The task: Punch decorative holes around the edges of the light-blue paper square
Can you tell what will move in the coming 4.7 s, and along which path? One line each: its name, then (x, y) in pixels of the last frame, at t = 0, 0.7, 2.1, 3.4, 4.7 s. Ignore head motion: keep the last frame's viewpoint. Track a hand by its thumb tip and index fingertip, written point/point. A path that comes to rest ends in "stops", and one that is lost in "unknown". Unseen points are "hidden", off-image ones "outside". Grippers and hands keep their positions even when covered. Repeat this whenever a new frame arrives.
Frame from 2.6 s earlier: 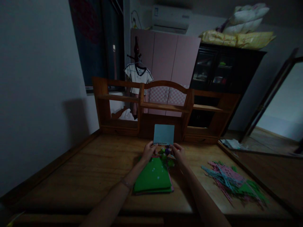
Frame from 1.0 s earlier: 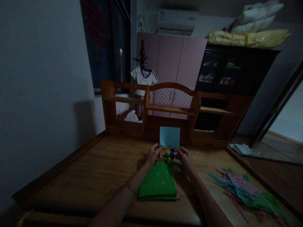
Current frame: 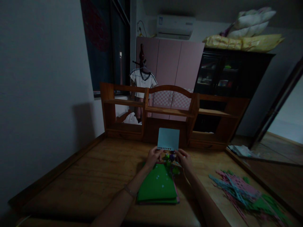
light-blue paper square: (168, 139) (167, 140) (168, 139) (168, 139) (159, 143)
left hand: (163, 149)/(164, 150) (163, 149)/(163, 151) (163, 149)/(163, 151) (163, 149)/(163, 153) (159, 146)/(164, 157)

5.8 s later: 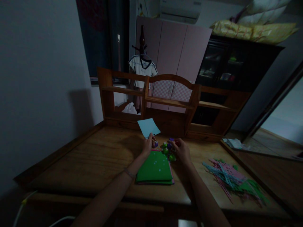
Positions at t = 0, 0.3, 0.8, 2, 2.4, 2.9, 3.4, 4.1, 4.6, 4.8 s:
light-blue paper square: (149, 127) (148, 128) (149, 128) (156, 128) (160, 129) (161, 130) (164, 132) (166, 133) stops
left hand: (152, 133)/(155, 140) (152, 133)/(154, 140) (152, 133)/(155, 140) (161, 137)/(162, 141) (163, 138)/(163, 142) (163, 139)/(162, 143) (164, 140)/(165, 142) (164, 141)/(164, 145) (164, 142)/(164, 148) (164, 142)/(164, 148)
right hand: (173, 143)/(175, 141) (173, 143)/(173, 144) (180, 148)/(181, 147) (173, 138)/(171, 138) (168, 142)/(166, 141) (168, 143)/(166, 141) (169, 143)/(167, 141) stops

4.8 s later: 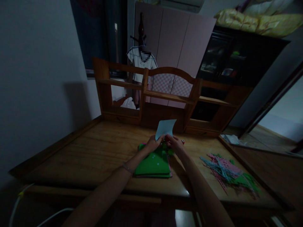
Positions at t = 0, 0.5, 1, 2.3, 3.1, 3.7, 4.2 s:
light-blue paper square: (165, 129) (167, 129) (166, 132) (158, 124) stops
red craft punch: (167, 138) (168, 138) (167, 138) (170, 137) (174, 136) stops
left hand: (163, 136)/(162, 143) (164, 137)/(162, 142) (165, 137)/(164, 143) (159, 132)/(159, 139) stops
right hand: (169, 136)/(167, 138) (168, 136)/(167, 139) (168, 135)/(169, 139) (166, 137)/(165, 137) (176, 131)/(171, 137) (166, 138)/(169, 145) (179, 132)/(175, 138)

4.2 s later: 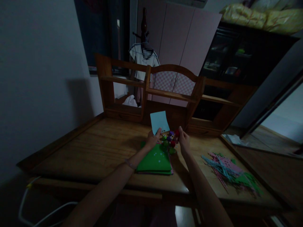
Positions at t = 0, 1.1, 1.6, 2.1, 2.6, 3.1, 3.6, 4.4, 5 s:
light-blue paper square: (160, 122) (160, 123) (156, 122) (155, 122) (156, 122) (157, 123) (158, 123) (146, 121) (152, 122)
left hand: (161, 130)/(161, 136) (162, 130)/(160, 135) (164, 132)/(159, 136) (162, 131)/(158, 135) (163, 132)/(160, 135) (164, 133)/(162, 135) (163, 132)/(161, 135) (155, 127)/(157, 129) (157, 131)/(157, 134)
right hand: (181, 130)/(177, 136) (177, 136)/(178, 138) (178, 137)/(179, 138) (179, 135)/(179, 135) (172, 138)/(172, 137) (172, 138)/(171, 137) (173, 136)/(172, 137) (184, 133)/(179, 132) (180, 132)/(177, 135)

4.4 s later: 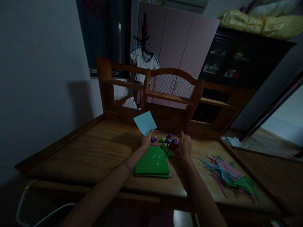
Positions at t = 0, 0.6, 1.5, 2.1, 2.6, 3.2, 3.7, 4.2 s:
light-blue paper square: (145, 123) (151, 125) (151, 125) (143, 125) (155, 125) (155, 123) (160, 127) (161, 127)
purple craft punch: (155, 139) (155, 139) (163, 140) (157, 148) (164, 136) stops
left hand: (154, 130)/(156, 131) (156, 133)/(156, 137) (159, 132)/(162, 134) (154, 131)/(155, 132) (156, 130)/(159, 132) (159, 131)/(161, 136) (162, 134)/(163, 136) (163, 134)/(164, 136)
right hand: (182, 136)/(178, 135) (179, 135)/(175, 137) (166, 141)/(165, 137) (160, 149)/(160, 142) (164, 140)/(165, 136) (169, 138)/(169, 132) (166, 141)/(166, 137) (166, 140)/(166, 138)

